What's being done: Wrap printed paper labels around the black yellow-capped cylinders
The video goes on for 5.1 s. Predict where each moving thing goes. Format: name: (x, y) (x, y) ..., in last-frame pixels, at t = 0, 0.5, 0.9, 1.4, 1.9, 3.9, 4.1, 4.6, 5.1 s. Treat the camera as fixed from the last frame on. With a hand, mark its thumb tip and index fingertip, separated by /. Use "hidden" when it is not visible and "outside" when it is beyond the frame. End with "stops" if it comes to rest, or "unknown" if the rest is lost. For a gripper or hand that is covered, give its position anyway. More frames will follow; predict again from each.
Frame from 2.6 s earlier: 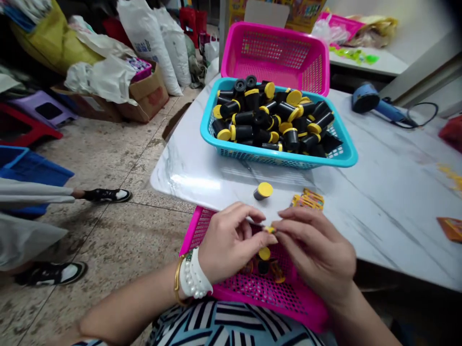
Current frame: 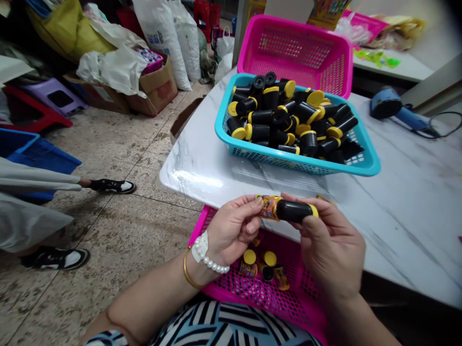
black cylinder with yellow cap: (297, 211) (297, 221) (294, 222) (291, 228) (294, 226) (300, 234) (295, 240) (285, 238) (279, 242)
yellow printed label sleeve: (269, 207) (269, 212) (268, 214) (267, 216) (271, 217) (281, 224) (278, 231) (279, 236) (275, 242)
left hand: (266, 202)/(260, 206) (266, 203)/(258, 210) (263, 206)/(259, 212) (262, 208)/(256, 212) (269, 209)/(259, 211) (300, 254)/(287, 228) (294, 251)/(282, 231) (282, 231)/(273, 234) (286, 255)/(287, 242)
right hand: (305, 214)/(302, 202) (291, 229)/(302, 212) (290, 229)/(300, 214) (288, 237)/(296, 219) (291, 229)/(296, 216) (301, 254)/(311, 231) (301, 254)/(305, 233) (293, 251)/(298, 235) (287, 253)/(288, 241)

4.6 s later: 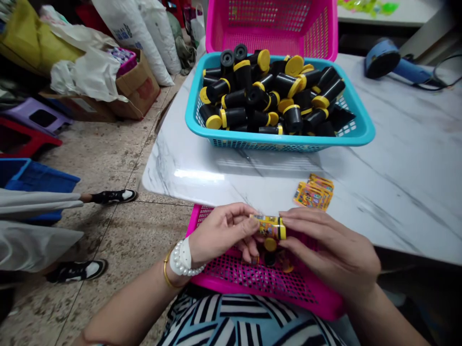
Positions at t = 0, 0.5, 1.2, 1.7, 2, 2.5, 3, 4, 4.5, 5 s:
black cylinder with yellow cap: (273, 228) (270, 232) (259, 246) (269, 254) (270, 254) (265, 254) (275, 244) (271, 257) (269, 248) (261, 238)
yellow printed label sleeve: (266, 227) (265, 232) (255, 245) (263, 249) (265, 247) (263, 248) (271, 239) (268, 251) (265, 246) (261, 237)
left hand: (266, 223)/(262, 225) (276, 245)/(277, 232) (270, 259)/(263, 244) (262, 257)/(263, 253) (268, 249)/(268, 251) (270, 244)/(262, 258) (286, 250)/(273, 251) (281, 258)/(273, 267) (279, 256)/(266, 276) (261, 249)/(249, 229)
right hand: (283, 239)/(283, 225) (279, 241)/(278, 230) (266, 256)/(268, 243) (274, 261)/(280, 256) (278, 264)/(278, 257) (280, 268)/(273, 266) (275, 266)/(286, 248) (277, 266)/(278, 263) (279, 256)/(270, 243) (318, 209)/(316, 199)

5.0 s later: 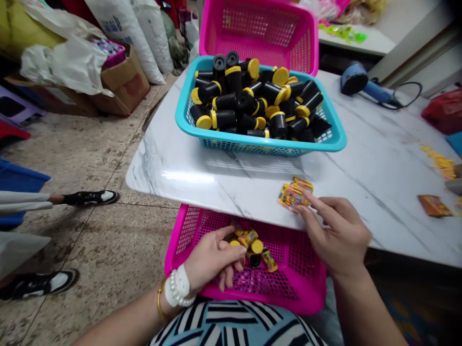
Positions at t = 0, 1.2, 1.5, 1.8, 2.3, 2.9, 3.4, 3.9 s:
yellow printed label sleeve: (292, 197) (275, 222) (271, 214) (272, 219) (267, 221) (256, 210) (241, 208) (236, 193)
left hand: (247, 248)/(236, 230) (271, 213)/(264, 218) (262, 216)/(259, 224) (265, 219)/(260, 224) (256, 212)/(250, 221) (253, 218)/(253, 220) (236, 200)/(236, 202) (232, 190)/(229, 192)
right hand: (300, 209)/(298, 200) (275, 212)/(274, 219) (276, 205)/(275, 220) (278, 208)/(271, 224) (274, 215)/(269, 227) (257, 218)/(255, 224) (253, 133)/(259, 133) (267, 124)/(275, 117)

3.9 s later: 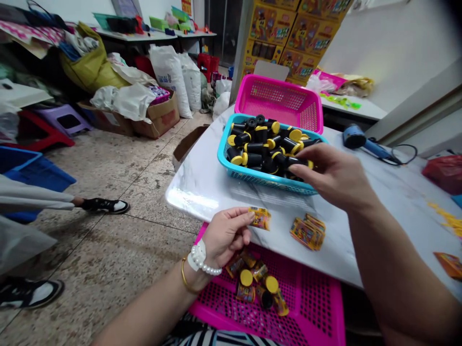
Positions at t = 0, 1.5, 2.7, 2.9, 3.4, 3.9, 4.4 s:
yellow printed label sleeve: (259, 218) (267, 234) (272, 242) (271, 242) (270, 245) (270, 249) (271, 238)
black cylinder with yellow cap: (299, 166) (286, 244) (288, 249) (284, 250) (276, 246) (276, 251) (278, 240)
left hand: (258, 215)/(253, 217) (272, 227)/(268, 241) (279, 243)/(272, 235) (283, 254)/(278, 245) (286, 257)/(283, 243) (284, 265)/(281, 249) (286, 248)/(281, 235)
right hand: (290, 168)/(295, 163) (277, 258)/(280, 223) (291, 260)/(295, 245) (287, 263)/(289, 249) (283, 259)/(284, 243) (284, 266)/(288, 251) (284, 252)/(287, 241)

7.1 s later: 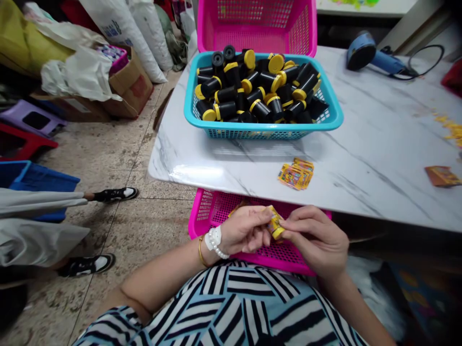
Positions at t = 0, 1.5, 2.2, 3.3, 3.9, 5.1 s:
yellow printed label sleeve: (274, 221) (271, 213) (265, 212) (257, 213) stops
black cylinder with yellow cap: (275, 225) (274, 217) (268, 215) (257, 213) stops
yellow printed label sleeve: hidden hidden (290, 175) (285, 176) (290, 170) (272, 169)
left hand: (277, 211)/(272, 226) (279, 206)/(273, 218) (276, 222)/(271, 226) (278, 175)/(272, 173) (287, 169)/(280, 178) (272, 175)/(269, 176)
right hand: (281, 231)/(281, 228) (276, 225)/(278, 208) (271, 227)/(273, 215) (290, 171)/(288, 170) (294, 168)/(292, 160) (273, 178)/(275, 191)

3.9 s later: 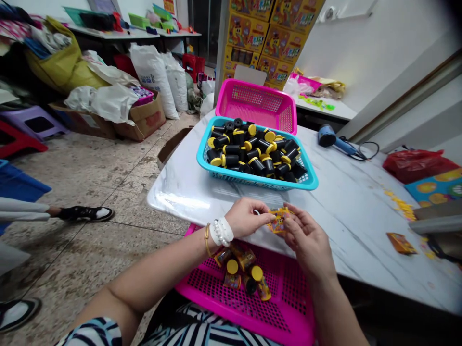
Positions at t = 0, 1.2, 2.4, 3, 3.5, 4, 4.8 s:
yellow printed label sleeve: (279, 219) (265, 216) (258, 204) (261, 208) (269, 230) (261, 241) (264, 251)
black cylinder with yellow cap: hidden hidden (289, 198) (276, 209) (277, 234) (268, 245) (266, 254)
left hand: (277, 217)/(271, 225) (265, 221)/(262, 221) (256, 205)/(253, 207) (258, 206)/(255, 208) (267, 229)/(259, 210) (269, 245)/(267, 240) (268, 263)/(269, 249)
right hand: (283, 218)/(281, 209) (265, 224)/(266, 237) (296, 202)/(293, 191) (279, 215)/(280, 203) (279, 244)/(285, 228) (275, 257)/(276, 241) (270, 258)/(270, 250)

